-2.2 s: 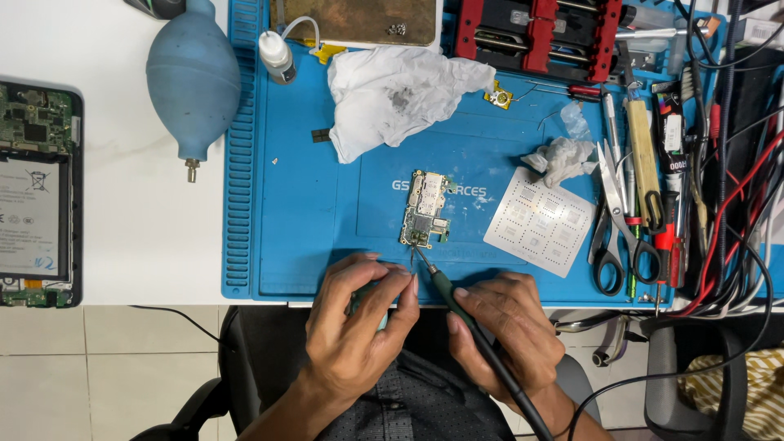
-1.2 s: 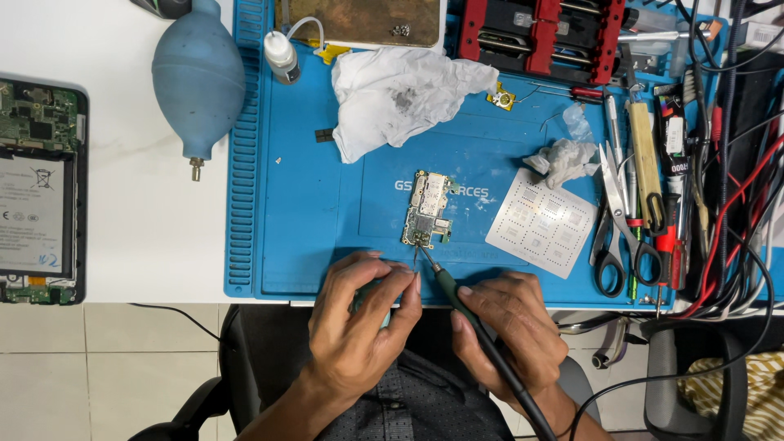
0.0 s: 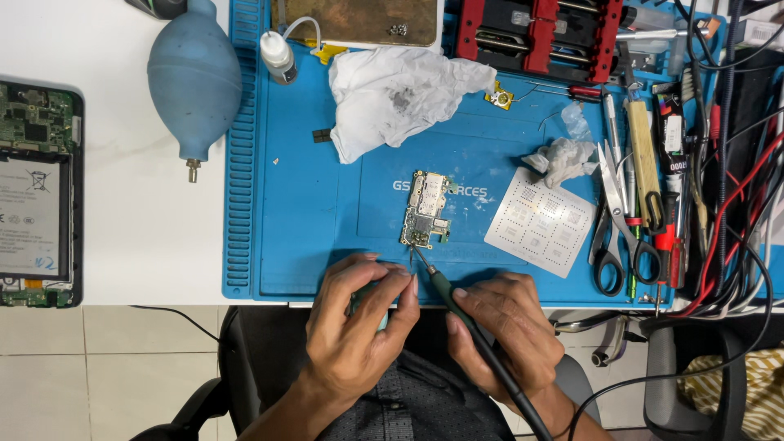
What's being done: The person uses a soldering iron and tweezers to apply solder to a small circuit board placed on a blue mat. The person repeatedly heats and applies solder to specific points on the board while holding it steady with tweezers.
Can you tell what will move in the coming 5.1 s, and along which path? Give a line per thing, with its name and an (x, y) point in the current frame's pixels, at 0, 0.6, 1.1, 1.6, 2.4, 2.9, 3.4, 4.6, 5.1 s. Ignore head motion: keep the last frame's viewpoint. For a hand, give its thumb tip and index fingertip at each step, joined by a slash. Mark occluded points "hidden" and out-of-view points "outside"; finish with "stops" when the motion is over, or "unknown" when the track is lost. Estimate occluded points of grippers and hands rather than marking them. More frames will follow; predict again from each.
green and black soldering iron: (478, 341) (480, 340) (522, 356) (733, 341) (529, 352) (433, 308) (435, 300) (425, 303) (417, 302)
green spool of desoldering wick: (368, 309) (370, 308) (356, 327) (278, 365) (261, 388) (232, 347) (238, 340) stops
black-handled scissors: (619, 227) (619, 227) (619, 227) (619, 227) (458, 299) (359, 278) (359, 271) (349, 279) (343, 277)
left hand: (410, 276)/(407, 274) (413, 279)/(409, 276) (402, 296)/(398, 296) (314, 323)/(313, 305) (327, 329)/(323, 326) (292, 290)/(283, 283) (292, 281)/(286, 280) (278, 278)/(276, 280) (269, 280)/(269, 284)
right hand: (447, 319)/(459, 298) (450, 317)/(461, 299) (504, 345)/(507, 321) (698, 312)/(696, 298) (465, 413)/(486, 337) (378, 348)/(390, 297) (378, 335)/(391, 291) (371, 331)/(376, 293) (365, 328)/(365, 288)

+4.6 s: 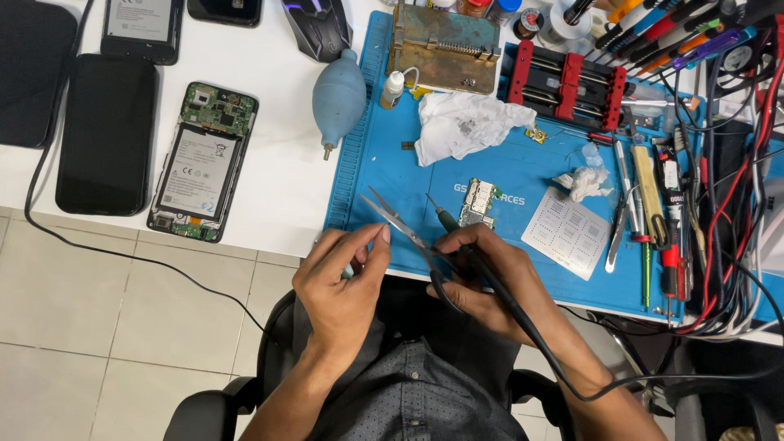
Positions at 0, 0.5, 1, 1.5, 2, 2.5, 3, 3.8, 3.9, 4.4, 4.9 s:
green and black soldering iron: (483, 266) (475, 269) (523, 278) (718, 320) (706, 297) (720, 307) (615, 370) (555, 306) (547, 289) (528, 303) (512, 314)
green spool of desoldering wick: (348, 269) (347, 273) (331, 256) hidden hidden hidden (433, 330) (440, 302) (440, 299) (435, 257) (435, 260)
black-handled scissors: (423, 247) (417, 248) (466, 246) (686, 275) (689, 255) (695, 255) (667, 269) stops
blue rubber air blower bulb: (339, 98) (339, 98) (339, 98) (340, 73) (348, 71) (355, 83) stops
left hand: (382, 229)/(382, 228) (372, 234)/(374, 234) (360, 215)/(360, 209) (330, 135)/(351, 121) (337, 127)/(346, 143) (345, 150)/(369, 148) (475, 309)/(470, 290) (491, 297)/(491, 296) (486, 281)/(481, 283) (473, 239)/(468, 241) (475, 240)/(468, 242)
right hand: (438, 287)/(445, 256) (431, 288)/(435, 255) (482, 297)/(495, 264) (663, 302)/(705, 304) (664, 292)/(694, 275) (673, 290)/(708, 286) (577, 359)/(597, 342) (516, 288)/(528, 285) (519, 272)/(520, 260) (513, 305)/(522, 284) (497, 318)/(508, 294)

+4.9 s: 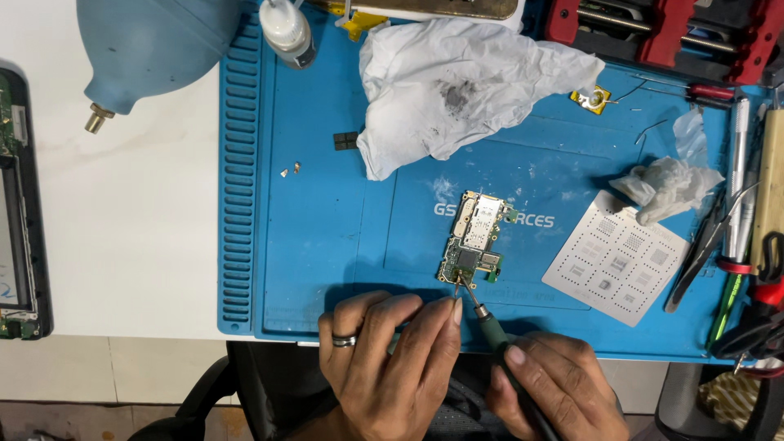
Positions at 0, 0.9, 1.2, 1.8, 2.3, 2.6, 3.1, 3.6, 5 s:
green spool of desoldering wick: (394, 342) (392, 347) (393, 347) (394, 348) (401, 352) (406, 355) (413, 360) (403, 367) (399, 368)
left hand: (461, 301)/(450, 304) (461, 305)/(448, 306) (460, 303)/(452, 303) (462, 306)/(451, 305) (461, 313)/(451, 307) (461, 321)/(451, 314) (446, 326)/(440, 321) (446, 322)/(430, 316) (452, 332)/(425, 311)

